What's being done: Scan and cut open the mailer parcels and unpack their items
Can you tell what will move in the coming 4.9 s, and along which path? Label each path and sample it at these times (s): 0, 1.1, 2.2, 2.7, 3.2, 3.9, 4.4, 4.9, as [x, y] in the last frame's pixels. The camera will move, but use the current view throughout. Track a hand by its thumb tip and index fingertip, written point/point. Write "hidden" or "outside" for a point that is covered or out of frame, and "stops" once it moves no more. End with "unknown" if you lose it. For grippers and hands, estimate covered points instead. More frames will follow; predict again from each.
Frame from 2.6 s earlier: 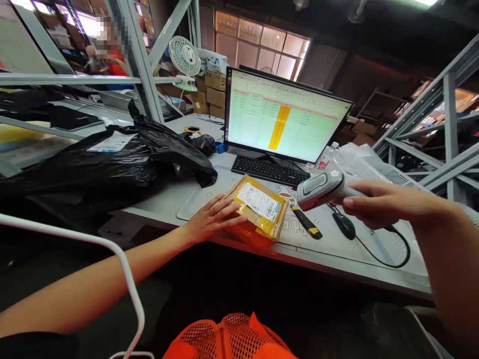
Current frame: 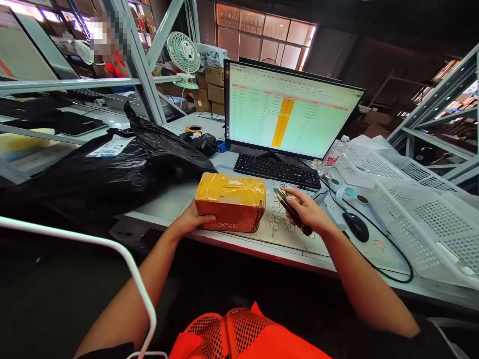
yellow-taped cardboard box: [231, 202] [229, 183] [232, 196] [233, 194] [226, 204] [249, 208] [250, 205] [251, 199]
black and yellow utility knife: [293, 211] [310, 212] [295, 211] [262, 189] [297, 207] [301, 222] stops
left hand: [218, 217]/[219, 198] [235, 206]/[217, 163] [241, 212]/[229, 168] [221, 213]/[214, 168] [206, 212]/[201, 180] [255, 211]/[248, 199] [254, 207]/[247, 199] [253, 203]/[246, 199]
right hand: [289, 199]/[282, 191] [299, 206]/[301, 186] [296, 218]/[280, 190] [267, 195]/[245, 177] [302, 212]/[288, 201] [252, 191]/[253, 180] [256, 180]/[256, 181] [254, 167]/[257, 170]

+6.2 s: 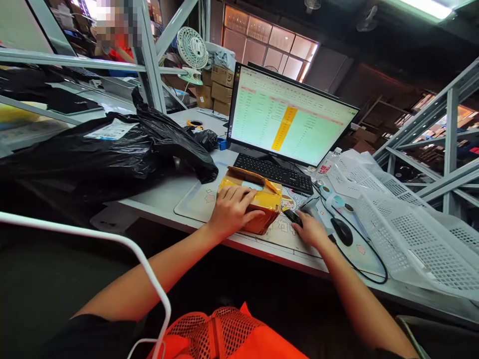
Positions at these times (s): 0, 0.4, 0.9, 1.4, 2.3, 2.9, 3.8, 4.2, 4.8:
yellow-taped cardboard box: [253, 201] [252, 200] [252, 201] [259, 203] [258, 203] [253, 208] [247, 223] [248, 226] [235, 193]
black and yellow utility knife: [293, 217] [297, 188] [295, 192] [301, 217] [302, 225] [302, 225] hidden hidden [298, 227]
left hand: [265, 211]/[256, 192] [264, 209]/[255, 196] [263, 210]/[252, 197] [267, 203]/[260, 192] [264, 206]/[263, 192] [269, 201]/[254, 195] [249, 252]/[250, 237] [235, 258]/[238, 246] [235, 214]/[224, 169]
right hand: [293, 219]/[294, 210] [299, 194]/[294, 185] [304, 201]/[307, 204] [306, 225]/[303, 214] [264, 184]/[256, 181] [259, 193]/[256, 186] [268, 212]/[255, 194] [271, 217]/[257, 196] [292, 209]/[296, 202]

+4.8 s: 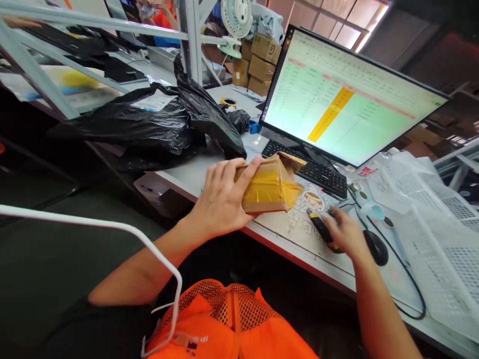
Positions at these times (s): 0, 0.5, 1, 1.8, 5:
yellow-taped cardboard box: [268, 184] [270, 189] [271, 192] [273, 195] hidden
black and yellow utility knife: [323, 230] [321, 216] [314, 237] [338, 226] [320, 266]
left hand: [263, 207]/[260, 156] [272, 207]/[291, 170] [272, 207]/[289, 174] [258, 210]/[283, 169] unknown
right hand: [322, 211]/[327, 203] [335, 226]/[328, 201] [328, 254]/[316, 224] [337, 233]/[324, 210] [311, 251]/[315, 262]

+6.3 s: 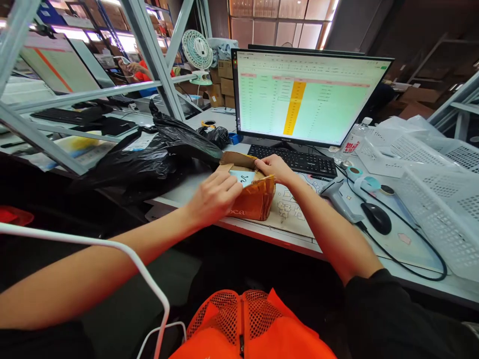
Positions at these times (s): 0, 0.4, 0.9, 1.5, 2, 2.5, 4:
yellow-taped cardboard box: [248, 188] [243, 192] [242, 192] [240, 203] [228, 214] [242, 198] [251, 192]
left hand: [236, 190]/[235, 198] [242, 180]/[235, 180] [216, 181]/[213, 195] [194, 195]/[191, 176] [202, 213]/[207, 180] [201, 198]/[211, 176] [218, 194]/[226, 178]
right hand: [254, 160]/[266, 171] [249, 170]/[251, 172] [246, 160]/[249, 169] [242, 179]/[240, 173] [233, 198]/[228, 182] [232, 212]/[229, 202] [254, 186]/[243, 174]

